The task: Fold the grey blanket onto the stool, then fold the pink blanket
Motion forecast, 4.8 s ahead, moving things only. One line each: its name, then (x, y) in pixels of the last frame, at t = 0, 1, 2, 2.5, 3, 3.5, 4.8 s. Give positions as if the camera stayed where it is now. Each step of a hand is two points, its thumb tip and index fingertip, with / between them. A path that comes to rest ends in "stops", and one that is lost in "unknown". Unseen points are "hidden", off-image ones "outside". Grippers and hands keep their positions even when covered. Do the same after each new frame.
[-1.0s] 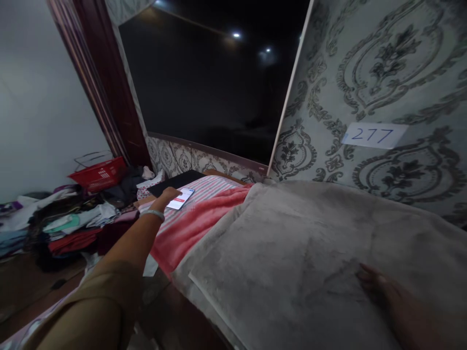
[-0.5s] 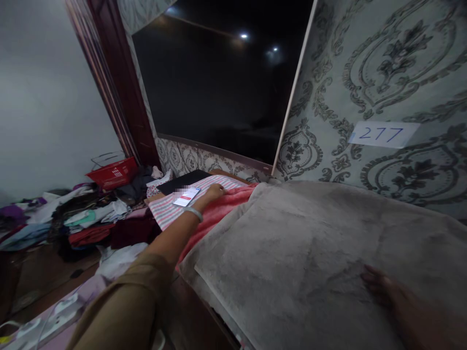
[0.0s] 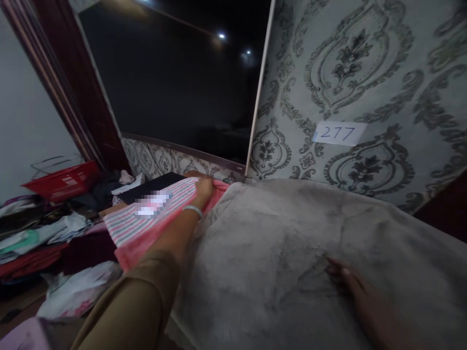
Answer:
grey blanket: (306, 258) (309, 263) (334, 273) (323, 282) stops
pink blanket: (164, 228) (160, 227) (197, 196) (223, 202) (233, 205) (220, 197) (217, 192)
left hand: (214, 186)/(212, 184) (228, 197)/(225, 192) (224, 197)/(224, 190) (223, 201)/(231, 195) unknown
right hand: (340, 266)/(328, 261) (270, 200)/(261, 190) (296, 264)/(281, 253) (279, 202)/(272, 200) (264, 208)/(261, 208) (245, 204)/(246, 200) (237, 191)/(236, 191)

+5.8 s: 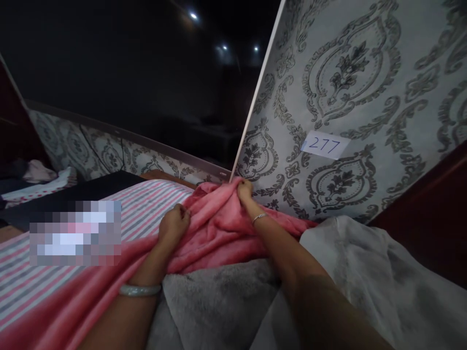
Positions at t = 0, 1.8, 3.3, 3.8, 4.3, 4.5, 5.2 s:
grey blanket: (328, 287) (328, 287) outside outside outside outside outside
pink blanket: (215, 228) (201, 229) hidden hidden (288, 282) stops
left hand: (186, 211)/(186, 211) (176, 216)/(175, 214) unknown

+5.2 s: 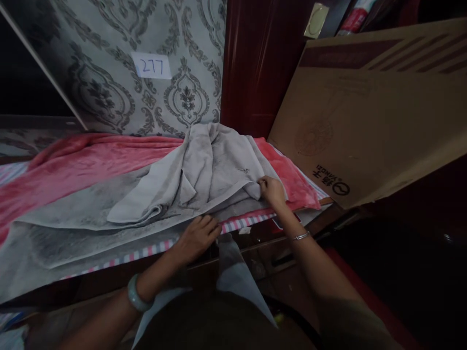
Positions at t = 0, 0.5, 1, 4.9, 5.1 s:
grey blanket: (175, 194) (173, 186) (173, 188) (204, 182) (211, 188)
pink blanket: (102, 162) (111, 163) (113, 161) (131, 157) (144, 149)
left hand: (210, 232)/(220, 228) (195, 202)/(205, 201) (207, 218)/(207, 210) (195, 141)/(192, 134) (211, 153)/(210, 138)
right hand: (260, 183)/(256, 184) (235, 217)/(230, 206) (251, 202)/(249, 195) (240, 157)/(242, 152) (257, 151)/(257, 150)

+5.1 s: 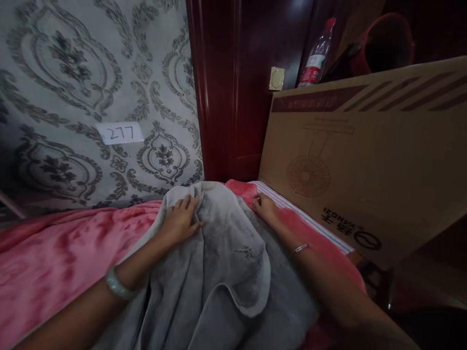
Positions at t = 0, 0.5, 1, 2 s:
grey blanket: (201, 267) (195, 279) (164, 326) outside
pink blanket: (95, 243) (75, 264) stops
left hand: (196, 218)/(194, 198) (236, 242)/(237, 224) (119, 326)/(112, 283) outside
right hand: (253, 203)/(252, 199) (245, 222)/(251, 216) (259, 248)/(259, 223) (261, 253)/(264, 236)

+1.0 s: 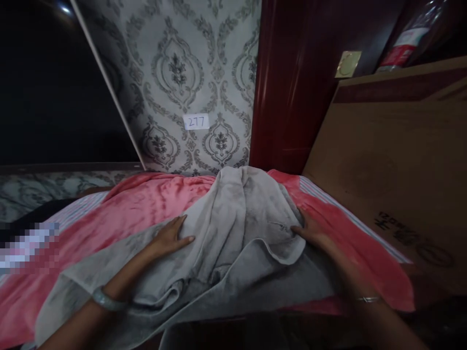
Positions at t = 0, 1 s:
grey blanket: (215, 248) (198, 247)
left hand: (193, 235)/(187, 214) (113, 171)/(122, 167)
right hand: (293, 225)/(296, 206) (295, 227)/(299, 218)

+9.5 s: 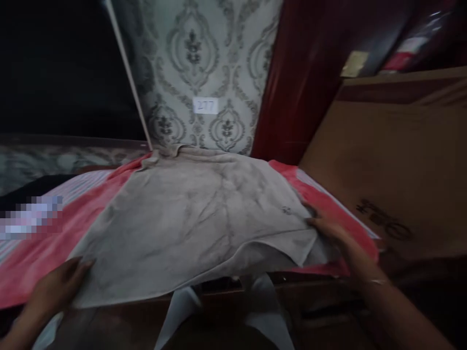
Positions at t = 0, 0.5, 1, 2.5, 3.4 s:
grey blanket: (193, 219) (191, 207) (189, 193) (202, 173) (202, 173)
pink blanket: (325, 209) (325, 209) (325, 209) (293, 179) (282, 175)

